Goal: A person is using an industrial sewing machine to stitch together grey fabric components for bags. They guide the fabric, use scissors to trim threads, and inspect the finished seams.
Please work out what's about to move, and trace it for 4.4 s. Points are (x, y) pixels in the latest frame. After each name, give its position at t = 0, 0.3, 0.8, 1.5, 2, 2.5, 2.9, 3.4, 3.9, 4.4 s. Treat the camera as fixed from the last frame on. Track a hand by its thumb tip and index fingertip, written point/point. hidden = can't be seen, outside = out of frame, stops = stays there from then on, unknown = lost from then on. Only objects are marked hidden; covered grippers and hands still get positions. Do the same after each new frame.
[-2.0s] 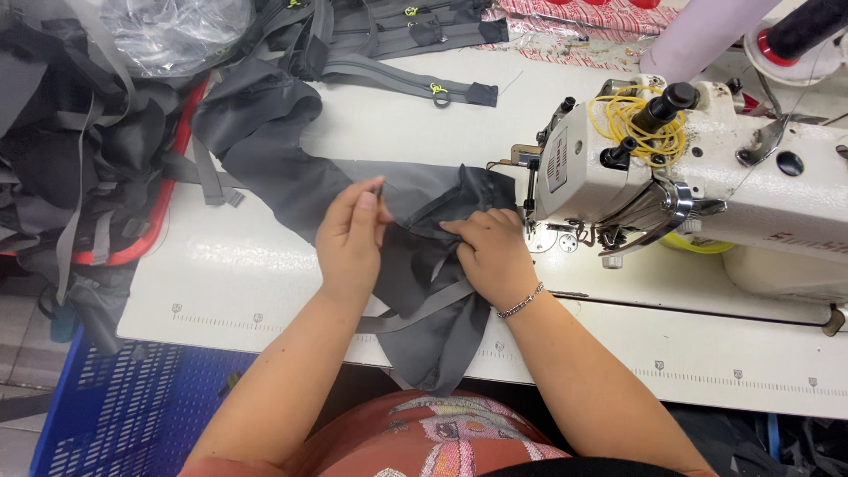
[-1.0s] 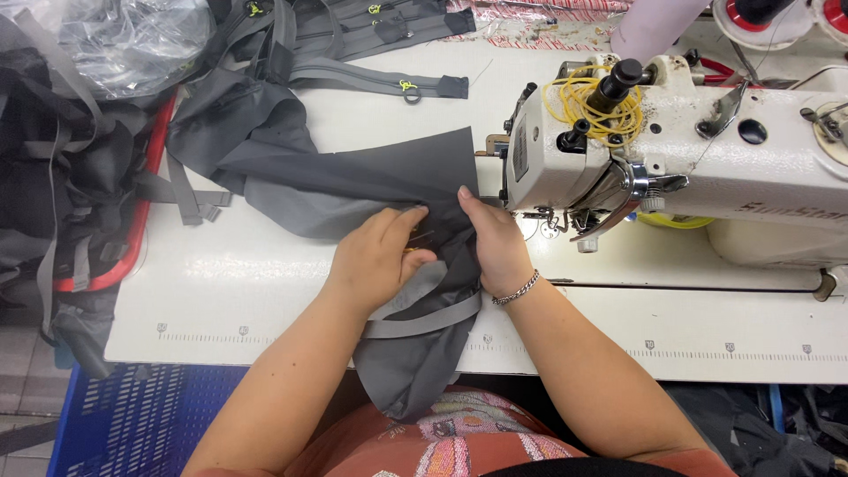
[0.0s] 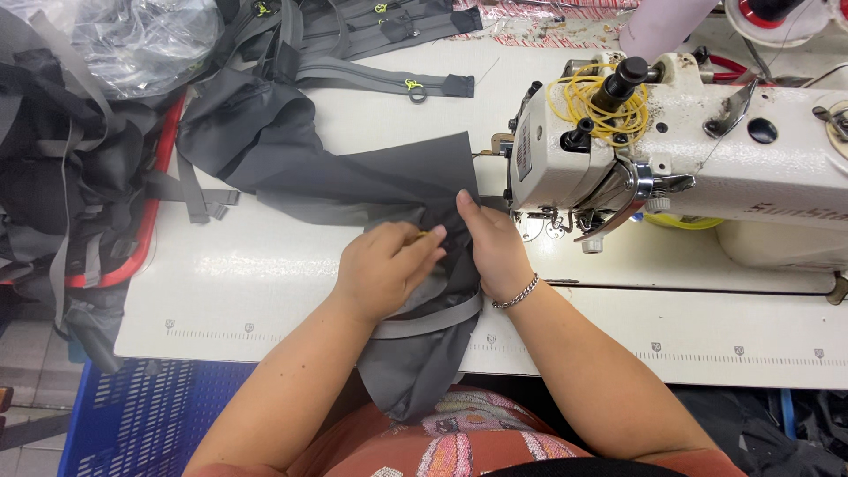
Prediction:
yellow-handled thread snips: (421, 236) (347, 225) (195, 202) (421, 267) (412, 248) (411, 241) (427, 236) hidden hidden hidden
left hand: (442, 259)/(440, 242) (444, 295)/(447, 278) (190, 200)/(218, 185) (437, 259)/(442, 244) (419, 246)/(424, 229) (434, 254)/(415, 215) (436, 246)/(427, 212) (436, 245)/(429, 216) (433, 243)/(430, 221) (420, 228)/(430, 221)
right hand: (476, 207)/(458, 224) (484, 193)/(470, 212) (480, 193)/(465, 218) (468, 215)/(452, 231) (430, 242)/(434, 207) (441, 230)/(444, 204) (444, 229)/(450, 207) (447, 230)/(452, 209) (442, 236)/(442, 227) (439, 232)/(435, 238)

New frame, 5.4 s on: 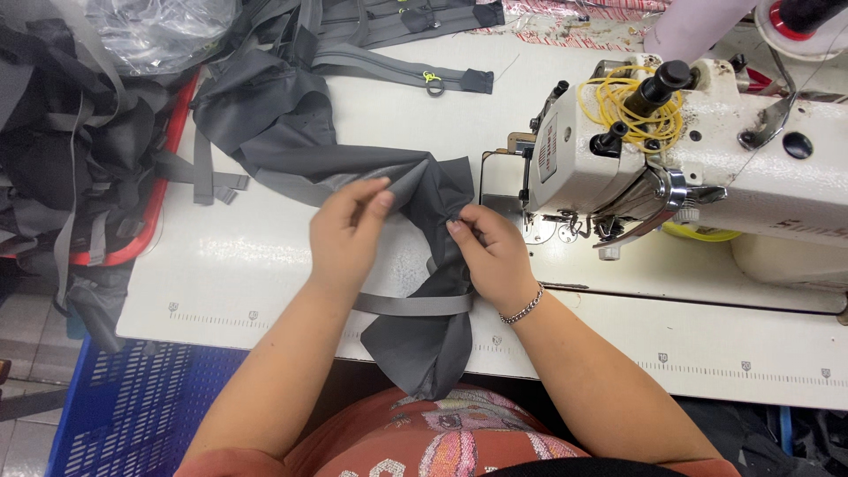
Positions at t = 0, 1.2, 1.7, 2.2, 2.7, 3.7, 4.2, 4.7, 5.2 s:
left hand: (385, 199)/(385, 189) (440, 240)/(436, 220) (443, 241)/(438, 219) (442, 241)/(439, 220) (443, 242)/(440, 223) (391, 210)/(405, 196) (443, 240)/(441, 217) (442, 238)/(442, 219) (390, 210)/(407, 196)
right hand: (460, 227)/(454, 230) (459, 228)/(450, 234) (462, 227)/(453, 231) (464, 227)/(452, 233) (464, 226)/(452, 232) (454, 233)/(443, 238) (464, 225)/(453, 227) (461, 226)/(450, 230) (446, 241)/(438, 241)

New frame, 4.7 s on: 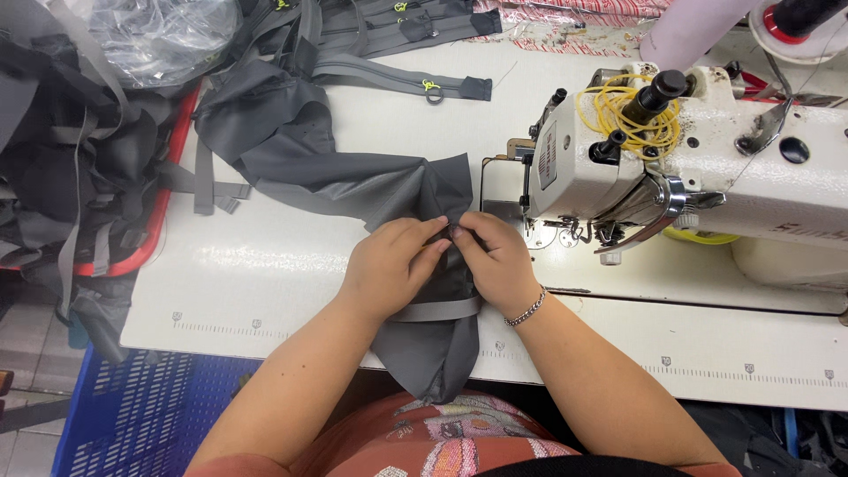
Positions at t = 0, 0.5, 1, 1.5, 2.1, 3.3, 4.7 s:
grey fabric bag panel with straps: (408, 187) (410, 179) (408, 187) (409, 182) (408, 176) (400, 184) (382, 174)
yellow-handled thread snips: (435, 237) (426, 236) (417, 235) (404, 215) (419, 212) (415, 211) (387, 205)
left hand: (445, 245)/(444, 226) (393, 218)/(409, 204) (446, 241)/(433, 221) (427, 221)/(433, 222) (435, 219)/(437, 225) (436, 221)/(433, 227) (417, 203)/(421, 212)
right hand: (463, 233)/(452, 236) (448, 248)/(440, 247) (449, 243)/(446, 228) (451, 234)/(442, 222) (446, 232)/(446, 221) (436, 256)/(447, 250) (434, 230)/(434, 224)

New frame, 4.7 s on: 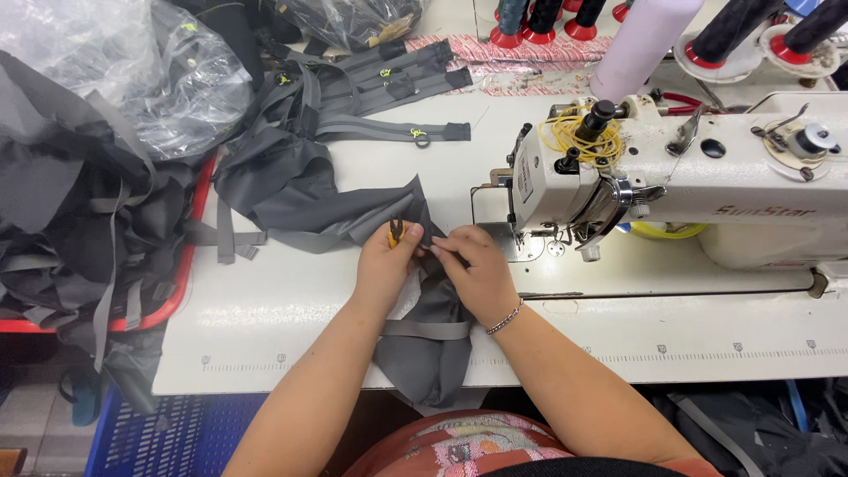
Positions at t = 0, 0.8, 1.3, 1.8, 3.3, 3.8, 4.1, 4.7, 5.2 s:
yellow-handled thread snips: (394, 236) (397, 238) (392, 236) hidden (434, 255) (436, 255) (435, 254) (440, 250) (429, 253)
left hand: (420, 231)/(423, 240) (422, 234)/(425, 244) (416, 229)/(419, 241) (429, 257)/(435, 235) (443, 265)/(430, 249) stops
right hand: (437, 252)/(436, 248) (443, 249)/(440, 248) (424, 272)/(446, 248) (453, 243)/(451, 237) stops

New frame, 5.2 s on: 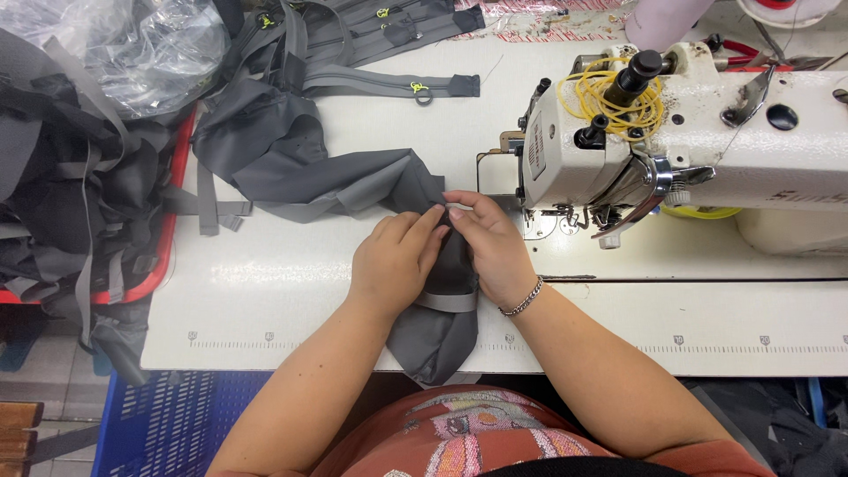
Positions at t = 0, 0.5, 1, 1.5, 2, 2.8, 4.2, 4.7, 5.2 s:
grey fabric bag panel with straps: (395, 183) (397, 188) (402, 183) (399, 187) (401, 187) (401, 214) (399, 181) (415, 180) (418, 194)
yellow-handled thread snips: (426, 228) (412, 231) (398, 235) (400, 235) (401, 235) (373, 198) (401, 232) (399, 227) (397, 246)
left hand: (441, 237)/(437, 213) (437, 232)/(439, 221) (425, 230)/(429, 215) (438, 234)/(438, 222) (429, 229)/(424, 214) (391, 199)/(378, 185) (433, 231)/(423, 204) (413, 225)/(409, 196) (420, 245)/(397, 215)
right hand: (461, 217)/(452, 202) (452, 228)/(448, 202) (461, 220)/(465, 208) (457, 223)/(464, 211) (458, 219)/(464, 204) (443, 243)/(441, 252) (461, 216)/(462, 195) (465, 214)/(472, 198) (467, 210)/(474, 194)

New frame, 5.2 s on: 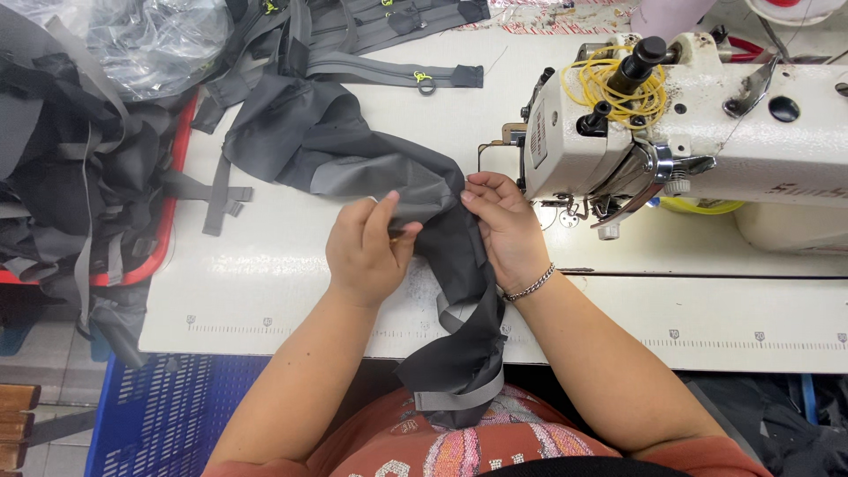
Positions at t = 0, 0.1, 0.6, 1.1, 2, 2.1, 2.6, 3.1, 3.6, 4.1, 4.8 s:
grey fabric bag panel with straps: (417, 183) (416, 183) (410, 183) (408, 182) (397, 190) (397, 191) (382, 217) (413, 202) (430, 198) (408, 223) (584, 407)
yellow-handled thread snips: (395, 233) (420, 249) (418, 238) (425, 234) (376, 213) (368, 210) (295, 186) (380, 209) (592, 262) outside outside
left hand: (418, 233)/(396, 202) (429, 236)/(420, 211) (430, 228)/(428, 233) (417, 239)/(423, 231) (396, 218)/(398, 216) (388, 213)/(390, 211) (324, 173)/(325, 169) (393, 212)/(393, 197) (502, 269)/(511, 253) (565, 311)/(588, 283) (568, 380)/(549, 357)
right hand: (465, 200)/(473, 185) (463, 202)/(473, 186) (450, 212)/(462, 201) (458, 203)/(469, 199) (442, 220)/(451, 209) (434, 231)/(439, 214) (431, 238)/(425, 246) (452, 205)/(444, 206) (478, 260)/(501, 221) (510, 298)/(498, 289) (676, 427)/(694, 406)

